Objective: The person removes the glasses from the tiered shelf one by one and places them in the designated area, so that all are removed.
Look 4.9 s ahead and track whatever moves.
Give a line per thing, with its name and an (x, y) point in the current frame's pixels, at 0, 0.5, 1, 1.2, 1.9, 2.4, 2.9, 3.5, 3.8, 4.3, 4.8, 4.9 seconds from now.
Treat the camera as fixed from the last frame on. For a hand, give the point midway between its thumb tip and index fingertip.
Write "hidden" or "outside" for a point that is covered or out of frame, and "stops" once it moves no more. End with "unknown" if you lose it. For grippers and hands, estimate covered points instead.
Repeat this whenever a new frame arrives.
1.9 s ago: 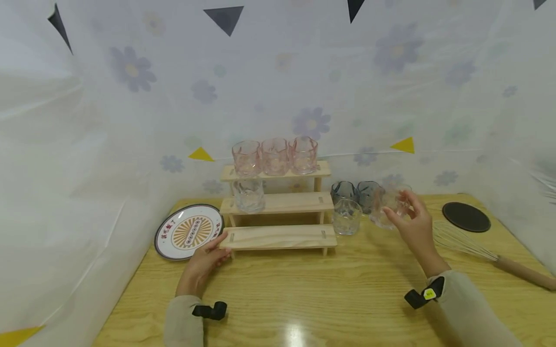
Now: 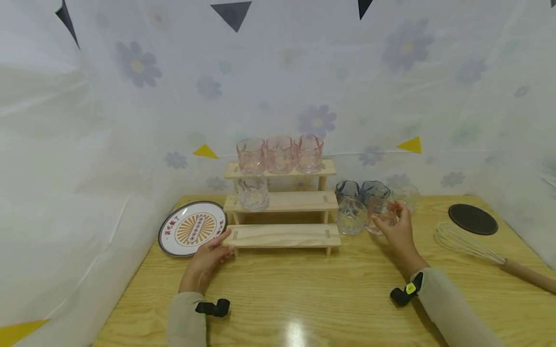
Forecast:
clear glass tumbler: (254, 194) (254, 194) (254, 194) (254, 194) (254, 194) (254, 194) (254, 192) (259, 197) (270, 200) (293, 205) (338, 206) (346, 206)
right hand: (387, 209) (398, 202) (378, 192) (356, 190) (280, 186) (262, 184) (257, 183) (263, 190) (273, 194) (299, 198) (346, 199) (354, 198)

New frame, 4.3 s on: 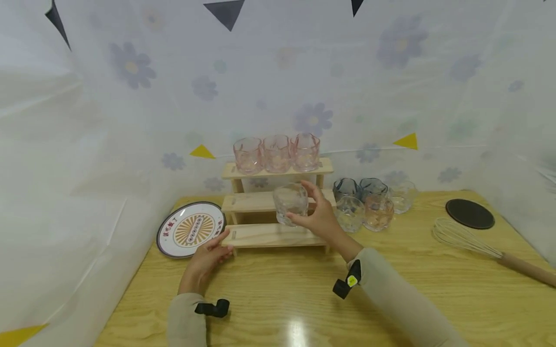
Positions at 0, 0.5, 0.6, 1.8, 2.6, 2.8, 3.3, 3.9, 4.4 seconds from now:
clear glass tumbler: (291, 204) (336, 204) (344, 204) (419, 211) (410, 217) stops
right hand: (296, 197) (344, 197) (352, 196) (428, 204) (418, 209) (418, 209) (419, 209) (425, 195) (393, 166)

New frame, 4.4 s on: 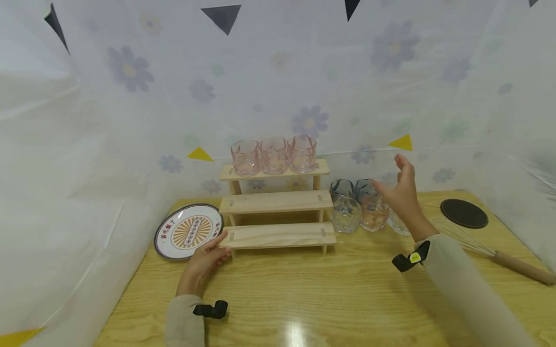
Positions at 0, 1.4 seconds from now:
right hand: (388, 167) (304, 142)

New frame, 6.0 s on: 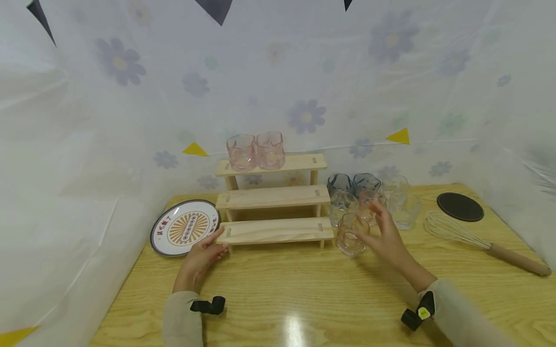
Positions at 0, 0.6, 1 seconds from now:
right hand: (364, 216) (331, 165) (301, 146)

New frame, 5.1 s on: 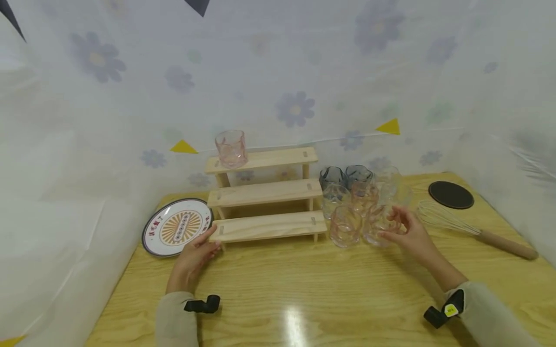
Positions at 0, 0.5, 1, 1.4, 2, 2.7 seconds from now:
right hand: (388, 219) (384, 220) (383, 217) (385, 217) (391, 209) (323, 165)

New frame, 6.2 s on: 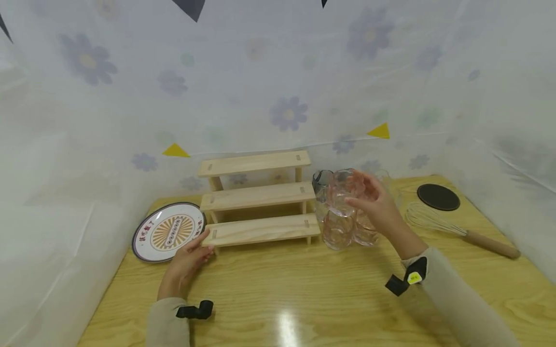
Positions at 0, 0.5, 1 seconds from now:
pink glass tumbler: (345, 192) (404, 212) (409, 226)
right hand: (351, 184) (414, 206) (415, 222)

